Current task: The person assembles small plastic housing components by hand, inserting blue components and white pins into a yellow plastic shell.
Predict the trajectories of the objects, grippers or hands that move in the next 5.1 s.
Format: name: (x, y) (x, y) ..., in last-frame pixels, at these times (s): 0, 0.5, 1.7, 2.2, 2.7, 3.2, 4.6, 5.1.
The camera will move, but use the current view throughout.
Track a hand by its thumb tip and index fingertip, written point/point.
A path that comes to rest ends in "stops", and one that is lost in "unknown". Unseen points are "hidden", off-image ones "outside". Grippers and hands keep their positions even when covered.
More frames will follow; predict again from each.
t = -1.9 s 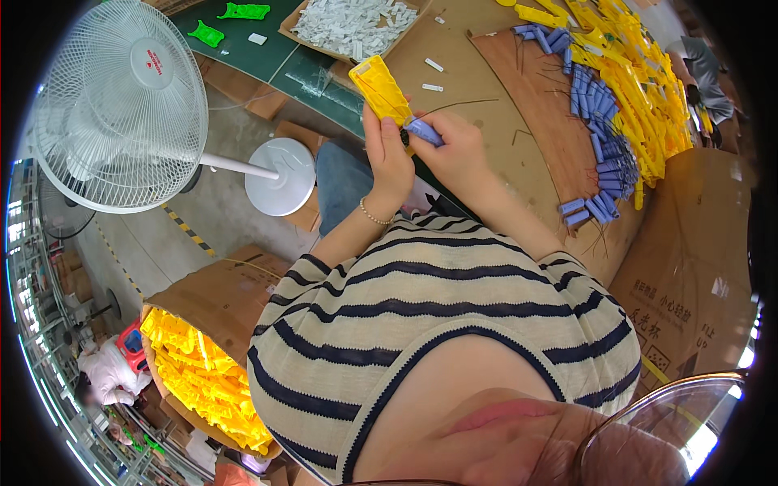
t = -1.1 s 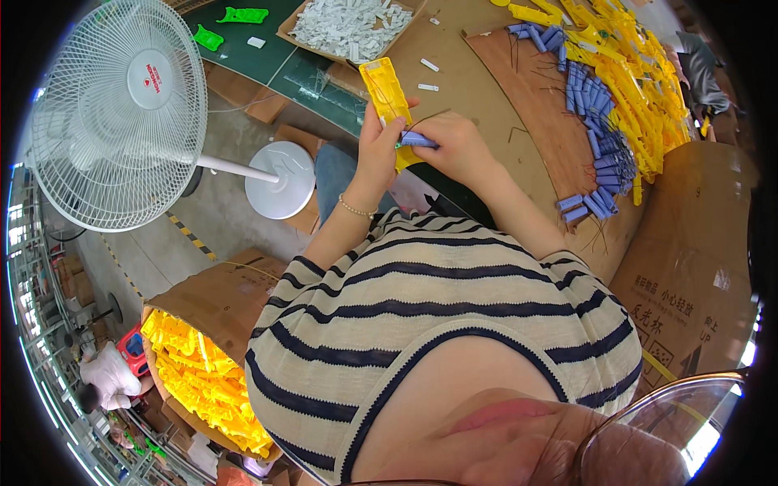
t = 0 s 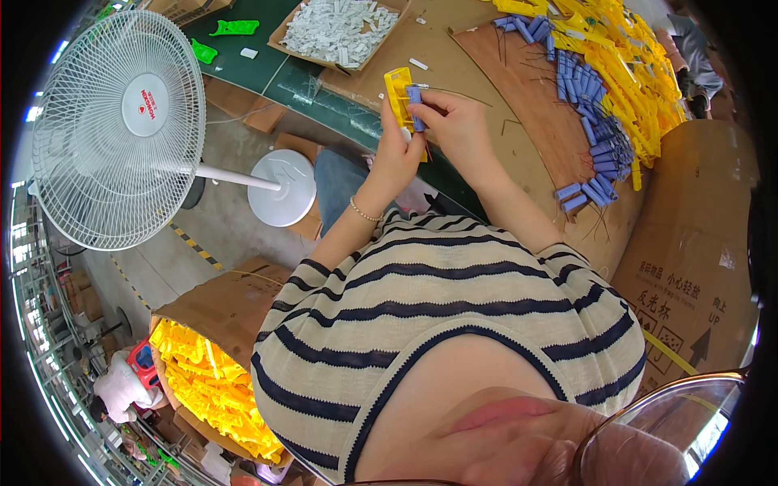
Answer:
yellow plastic shell: (402, 107) (398, 112) (310, 146) (315, 143) (352, 121) (391, 118) (419, 4) outside
blue cylindrical battery with wires: (416, 108) (408, 108) (297, 134) (302, 132) (343, 106) (390, 107) outside outside
small white plastic insert: hidden hidden hidden hidden (408, 58) (444, 62) hidden hidden
left hand: (418, 130)/(394, 91) (420, 137)/(390, 93) (341, 146)/(335, 128) (350, 140)/(345, 125) (381, 124)/(374, 107) (406, 128)/(398, 108) (382, 127)/(371, 94) (408, 150)/(407, 124)
right hand: (417, 110)/(416, 102) (408, 121)/(411, 104) (373, 35)/(368, 30) (365, 22)/(366, 17) (410, 67)/(408, 61) (445, 73)/(440, 58) (460, 6)/(456, 7) outside

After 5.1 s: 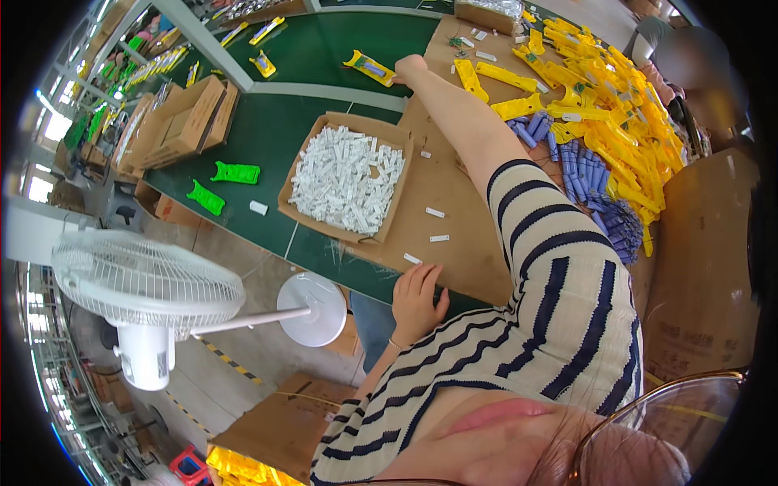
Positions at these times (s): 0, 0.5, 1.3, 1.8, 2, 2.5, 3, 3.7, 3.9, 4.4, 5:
yellow plastic shell: hidden hidden (547, 44) (501, 254) (495, 264) (508, 267) (450, 245) (402, 247) (400, 253) (390, 269) (451, 258)
yellow plastic shell: hidden hidden hidden (542, 204) (527, 213) (528, 242) (527, 284) stops
white oval wired switch piece: hidden hidden hidden (447, 261) (443, 273) (443, 268) (441, 260) (502, 319) (521, 314) (497, 312) (535, 289)
left hand: (440, 292)/(436, 269) (445, 287)/(446, 265) (440, 285)/(440, 267) (433, 274)/(435, 260) (432, 276)/(435, 262) (492, 274)/(502, 240) (474, 271)/(449, 225) (416, 263)/(391, 229) (415, 271)/(387, 236) (393, 280)/(362, 246) (449, 279)/(449, 248)
right hand: (392, 78)/(398, 77) (555, 83)/(555, 77) (550, 70)/(555, 54) (526, 260)/(511, 241) (515, 269)/(502, 256) (515, 269)/(502, 275) (492, 292)/(482, 257) (502, 306)/(487, 281) (519, 309)/(502, 298) (486, 319)/(480, 304) (529, 299)/(521, 287)

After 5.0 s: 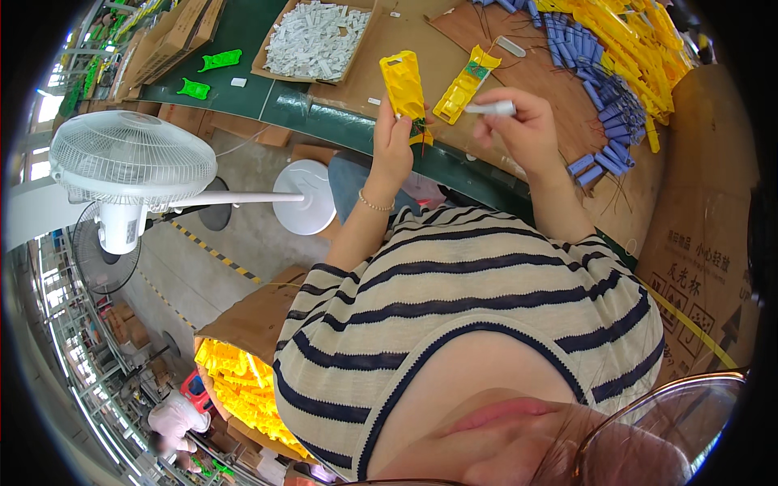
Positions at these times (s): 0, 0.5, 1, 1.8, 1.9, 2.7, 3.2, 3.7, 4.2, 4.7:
yellow plastic shell: (407, 95) (430, 107) (434, 105) (455, 125) (453, 125) (405, 110) (405, 111) (412, 108) (421, 108) (425, 107)
white oval wired switch piece: (494, 109) (451, 93) (456, 97) hidden hidden hidden hidden hidden hidden hidden
blue cylindrical battery with wires: hidden hidden hidden hidden hidden hidden hidden (539, 55) (484, 87) (437, 103)
left hand: (405, 114)/(406, 86) (422, 120)/(430, 103) (430, 127)/(430, 103) (441, 131)/(460, 135) (439, 129)/(459, 130) (405, 120)/(407, 104) (415, 128)/(408, 106) (422, 125)/(419, 105) (431, 124)/(428, 107) (445, 126)/(430, 95)
right hand: (486, 118)/(474, 103) (459, 99)/(463, 92) (467, 94)/(465, 86) (462, 89)/(451, 80) (463, 83)/(451, 76) (429, 144)/(436, 144) (472, 105)/(471, 100) (544, 63)/(555, 58) (485, 96)/(474, 75) (441, 124)/(440, 81)

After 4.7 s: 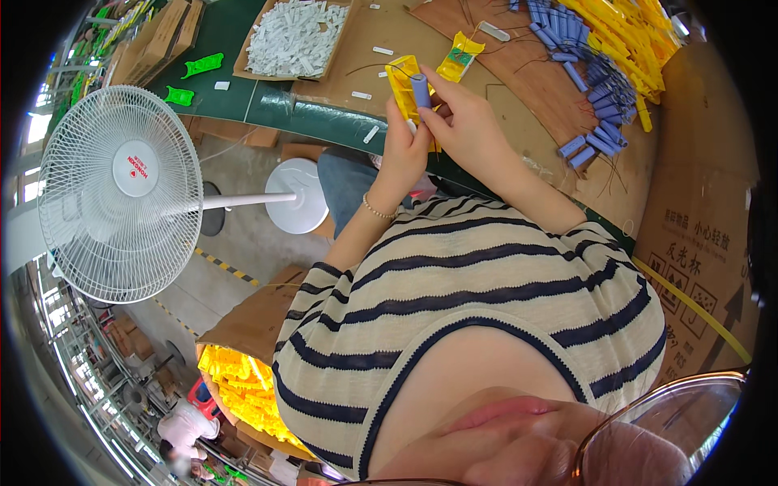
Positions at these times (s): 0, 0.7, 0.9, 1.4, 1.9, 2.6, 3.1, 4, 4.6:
yellow plastic shell: (408, 97) (410, 101) (420, 113) (410, 120) (357, 136) (343, 145) (345, 124) (368, 112) (390, 119)
blue cylindrical battery with wires: (421, 92) (415, 95) (420, 100) (404, 99) (349, 120) (335, 132) (340, 113) (372, 109) (392, 108)
small white plastic insert: hidden hidden hidden hidden hidden hidden (352, 49) (382, 65) (372, 77)
left hand: (430, 115)/(414, 84) (425, 123)/(411, 87) (427, 125)/(424, 97) (411, 114)/(418, 104) (362, 132)/(360, 122) (346, 143)/(345, 135) (353, 123)/(349, 115) (386, 125)/(373, 108) (405, 127)/(394, 115)
right hand: (425, 113)/(422, 70) (424, 106)/(427, 78) (418, 104)/(408, 90) (406, 107)/(400, 104) (333, 29)/(335, 26) (328, 31)/(328, 28) (354, 34)/(358, 44) (408, 60)/(401, 55) (381, 76)/(387, 75)

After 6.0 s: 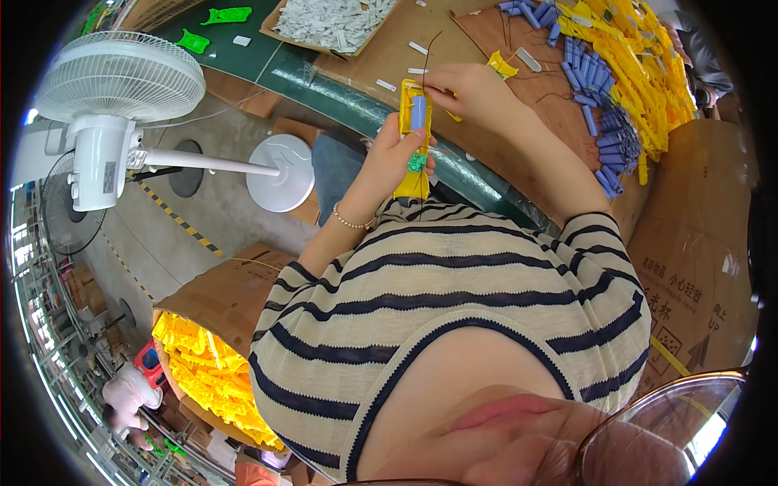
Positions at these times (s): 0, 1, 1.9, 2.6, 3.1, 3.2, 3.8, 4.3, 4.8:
yellow plastic shell: (415, 137) (410, 122) (422, 125) (429, 154) outside outside outside stops
blue cylindrical battery with wires: (418, 114) (412, 104) (428, 115) (436, 136) outside outside outside stops
small white plastic insert: (422, 87) (449, 72) (426, 83) hidden hidden hidden hidden hidden hidden
left hand: (422, 131)/(423, 124) (414, 122)/(411, 114) (429, 132)/(421, 119) (430, 151)/(427, 140) (387, 120)/(381, 99) (402, 121)/(399, 102) (400, 126)/(402, 109) (401, 115)/(403, 102) (405, 117)/(405, 99)
right hand: (428, 94)/(427, 85) (453, 81)/(453, 69) (438, 89)/(433, 82) (433, 97)/(425, 84) outside outside outside (586, 21)/(592, 19) (636, 22)/(641, 18)

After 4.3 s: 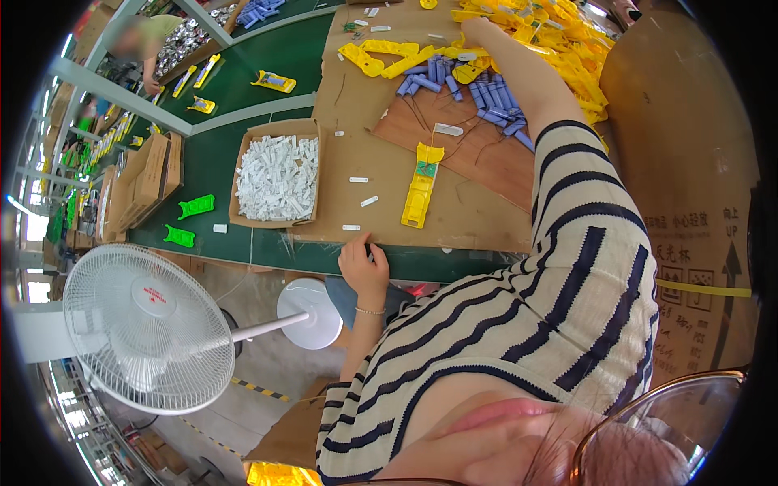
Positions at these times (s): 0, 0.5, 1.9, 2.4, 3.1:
yellow plastic shell: (422, 185) (422, 185) (295, 288) (314, 274) (309, 274)
yellow plastic shell: hidden (468, 56) (470, 191) stops
left hand: (373, 245)/(368, 235) (377, 246)/(367, 233) (265, 304)/(250, 251) (252, 286)/(265, 241) (263, 301)/(259, 266)
right hand: (466, 40)/(469, 34) (492, 22)/(493, 12) (404, 297)/(388, 293) (437, 252)/(417, 253) (429, 275)/(409, 277)

